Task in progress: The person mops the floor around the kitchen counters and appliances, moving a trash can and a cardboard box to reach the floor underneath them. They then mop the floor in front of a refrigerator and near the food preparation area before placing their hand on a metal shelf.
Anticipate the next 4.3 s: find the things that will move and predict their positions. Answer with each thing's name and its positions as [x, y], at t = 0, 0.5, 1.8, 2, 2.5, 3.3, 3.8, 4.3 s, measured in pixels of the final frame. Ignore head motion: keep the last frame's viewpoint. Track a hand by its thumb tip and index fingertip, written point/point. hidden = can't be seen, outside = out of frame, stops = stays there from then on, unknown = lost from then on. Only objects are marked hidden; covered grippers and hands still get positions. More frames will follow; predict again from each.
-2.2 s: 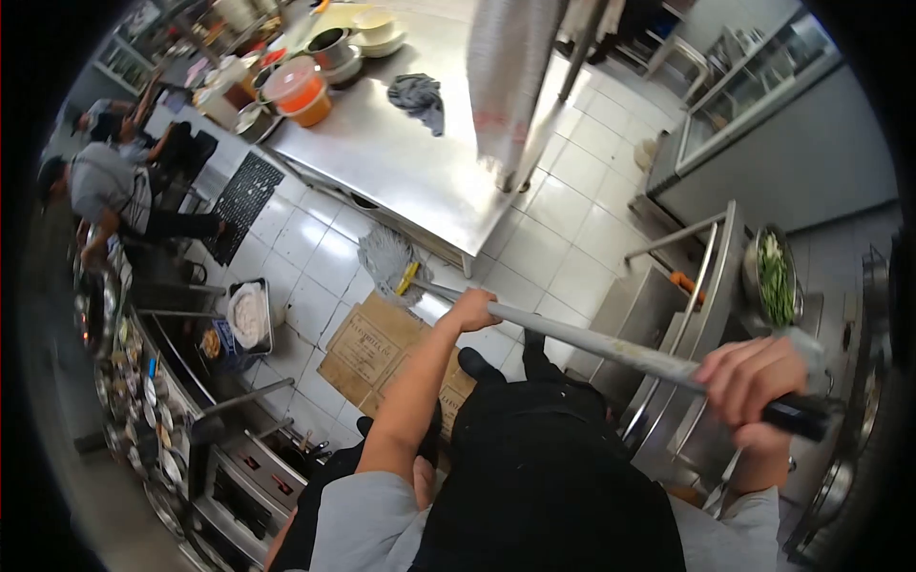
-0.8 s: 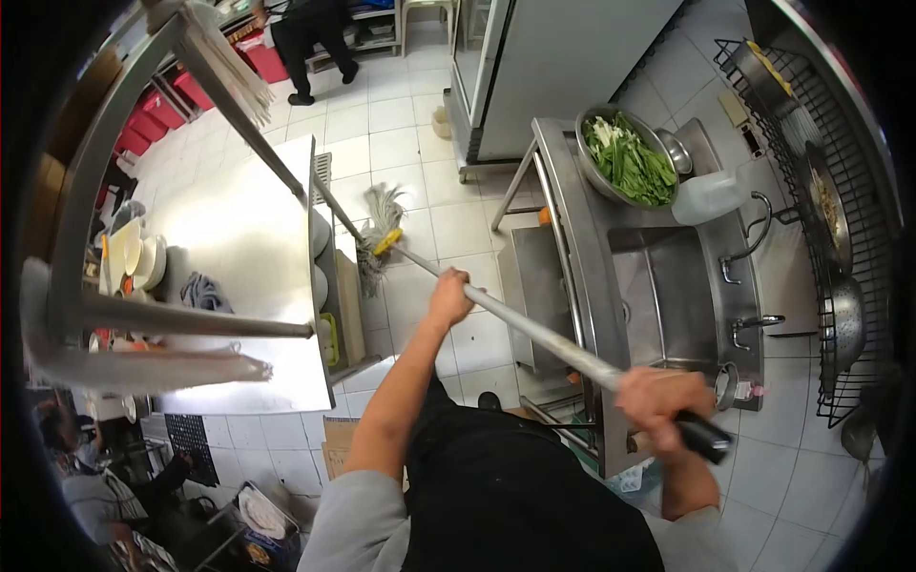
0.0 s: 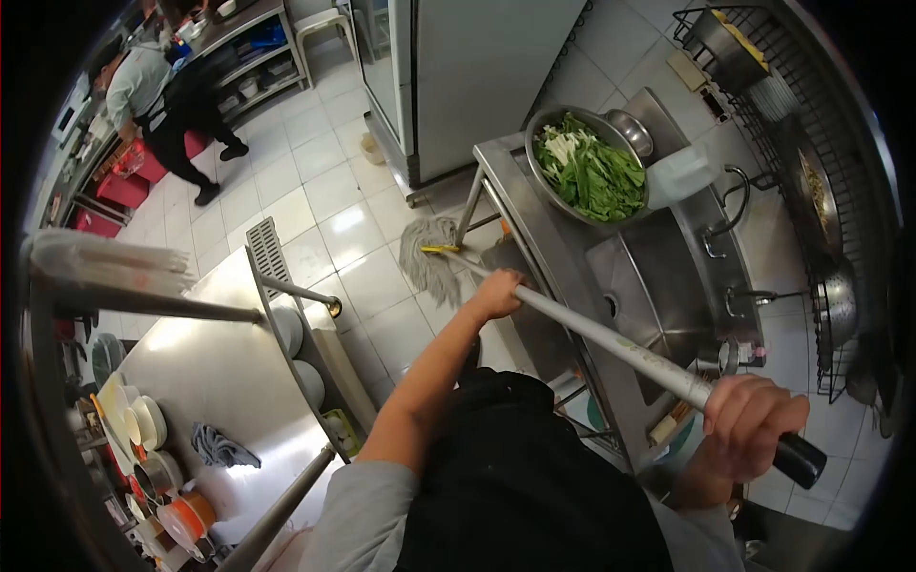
string mop with metal handle: [532, 299] [514, 234] [303, 86] [290, 61] [323, 37] [270, 20] stops
left hand: [528, 297]/[526, 290] [507, 258]/[494, 268] [321, 114]/[318, 111] [318, 100]/[319, 86] [311, 42]/[314, 42] [292, 23]/[288, 32] stops
right hand: [765, 439]/[766, 432] [832, 202]/[827, 198] [301, 68]/[303, 57] [296, 69]/[301, 62] outside outside unknown

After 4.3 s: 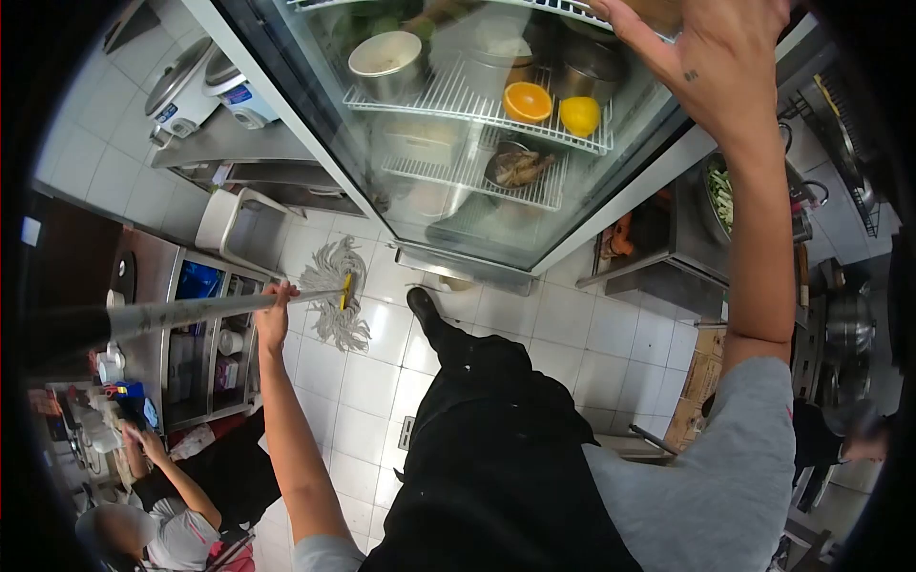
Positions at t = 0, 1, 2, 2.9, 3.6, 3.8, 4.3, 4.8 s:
string mop with metal handle: [243, 303] [238, 304] [364, 318] [298, 247] [267, 279] [300, 310] [477, 557] [375, 551]
left hand: [285, 278]/[290, 292] [276, 279]/[282, 292] [399, 295]/[390, 297] [332, 243]/[328, 246] [292, 276]/[289, 266] [328, 303]/[326, 293] [470, 499]/[469, 489] [402, 514]/[406, 509]
right hand: outside outside [418, 435]/[449, 397] [296, 250]/[331, 237] [276, 334]/[280, 328] [335, 415]/[347, 412] unknown

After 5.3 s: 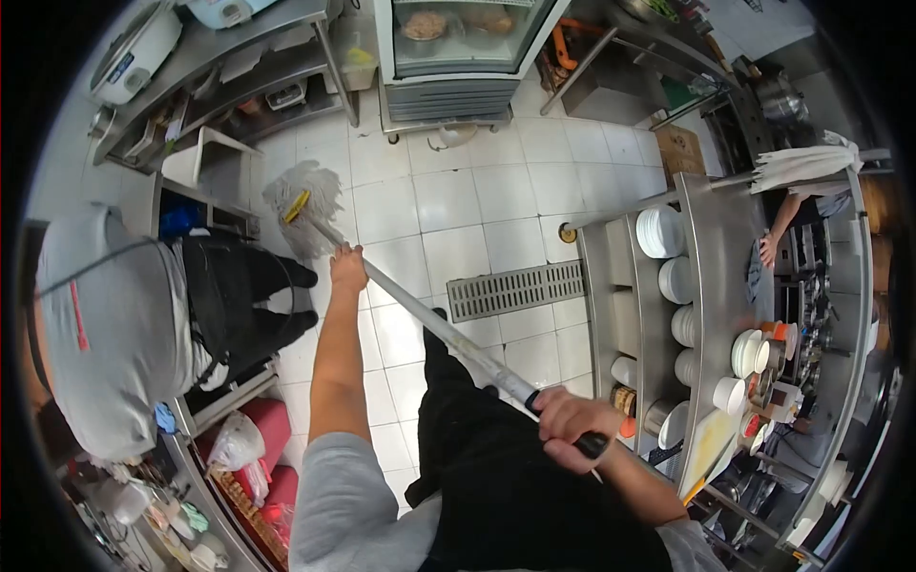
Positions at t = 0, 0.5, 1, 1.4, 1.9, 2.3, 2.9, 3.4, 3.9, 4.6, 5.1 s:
string mop with metal handle: [384, 282] [559, 475] [529, 545] [464, 555] [597, 569] outside outside outside outside outside outside
left hand: [361, 263]/[360, 249] [522, 428]/[518, 420] [512, 501]/[518, 496] [439, 471]/[432, 472] [585, 497]/[587, 492] [594, 552]/[589, 547] [577, 543]/[573, 541] [540, 571]/[532, 566] [581, 521]/[575, 520] outside [595, 542]/[597, 540]
right hand: [553, 442]/[576, 443] outside outside outside outside outside outside outside outside unknown

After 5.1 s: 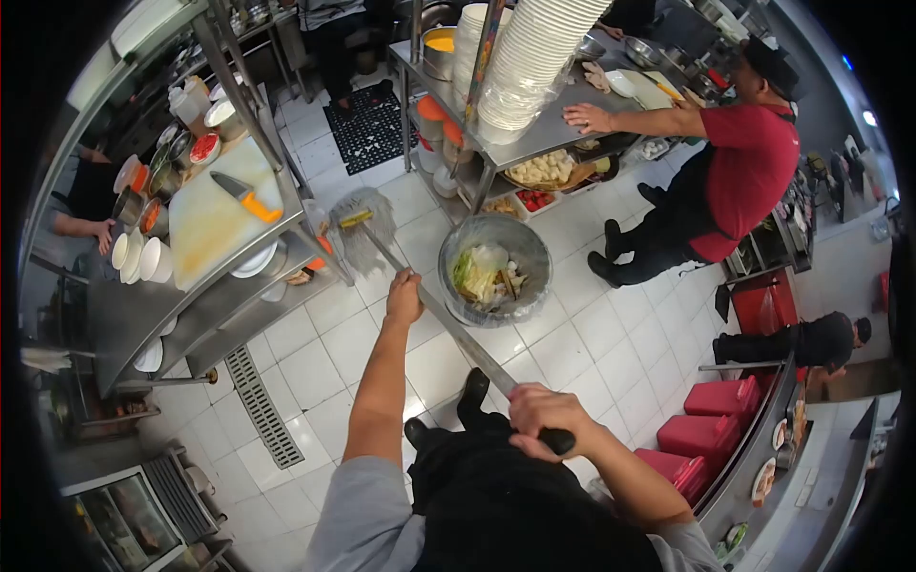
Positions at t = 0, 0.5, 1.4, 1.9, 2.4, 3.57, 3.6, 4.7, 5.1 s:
string mop with metal handle: [435, 309] [523, 261] [394, 118] [330, 33] [313, 46] [393, 116] [392, 121] [415, 137] [459, 213]
left hand: [424, 282]/[416, 282] [502, 268]/[487, 275] [418, 170]/[413, 172] [366, 68]/[352, 78] [329, 67]/[322, 73] [433, 172]/[421, 178] [427, 174]/[415, 179] [453, 181]/[437, 186] [450, 240]/[436, 245]
right hand: [521, 441]/[541, 442] [768, 357]/[760, 349] outside/[512, 8] outside [343, 8]/[362, 5] outside outside/[441, 3] [443, 42]/[458, 25] [671, 202]/[692, 203]

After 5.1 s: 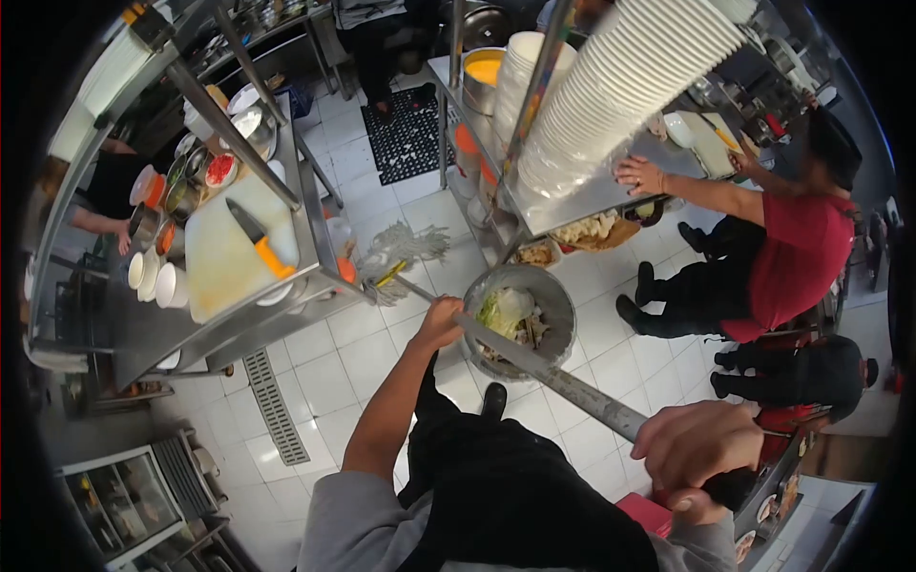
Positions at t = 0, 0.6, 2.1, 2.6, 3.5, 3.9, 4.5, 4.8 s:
string mop with metal handle: [477, 330] [511, 481] [650, 488] outside [655, 567] [683, 539] outside outside
left hand: [472, 310]/[457, 313] [509, 415]/[503, 419] [630, 440]/[622, 440] [492, 522]/[488, 522] [661, 506]/[655, 513] [640, 499]/[639, 502] [602, 533]/[603, 535] [610, 534]/[609, 536]
right hand: [666, 500]/[693, 487] outside unknown

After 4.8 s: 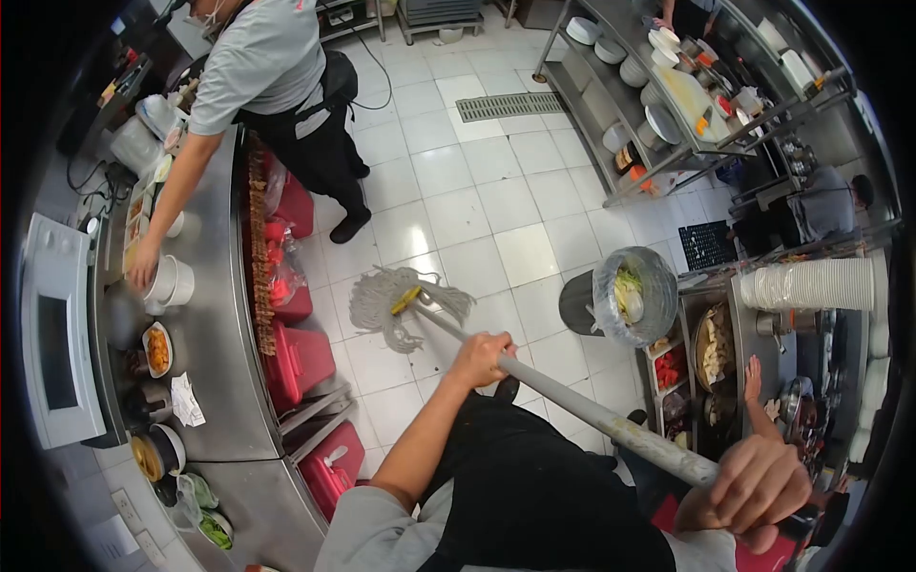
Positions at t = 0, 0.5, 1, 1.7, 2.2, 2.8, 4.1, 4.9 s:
string mop with metal handle: [521, 372] [498, 384] [695, 482] [692, 490] [532, 493] [599, 567] outside outside
left hand: [513, 345]/[505, 347] [444, 350]/[447, 339] [635, 460]/[645, 456] [666, 479]/[656, 474] [480, 438]/[472, 439] [555, 529]/[556, 523] [475, 535]/[473, 529] outside
right hand: [757, 537]/[760, 515] [622, 491]/[642, 487] outside unknown

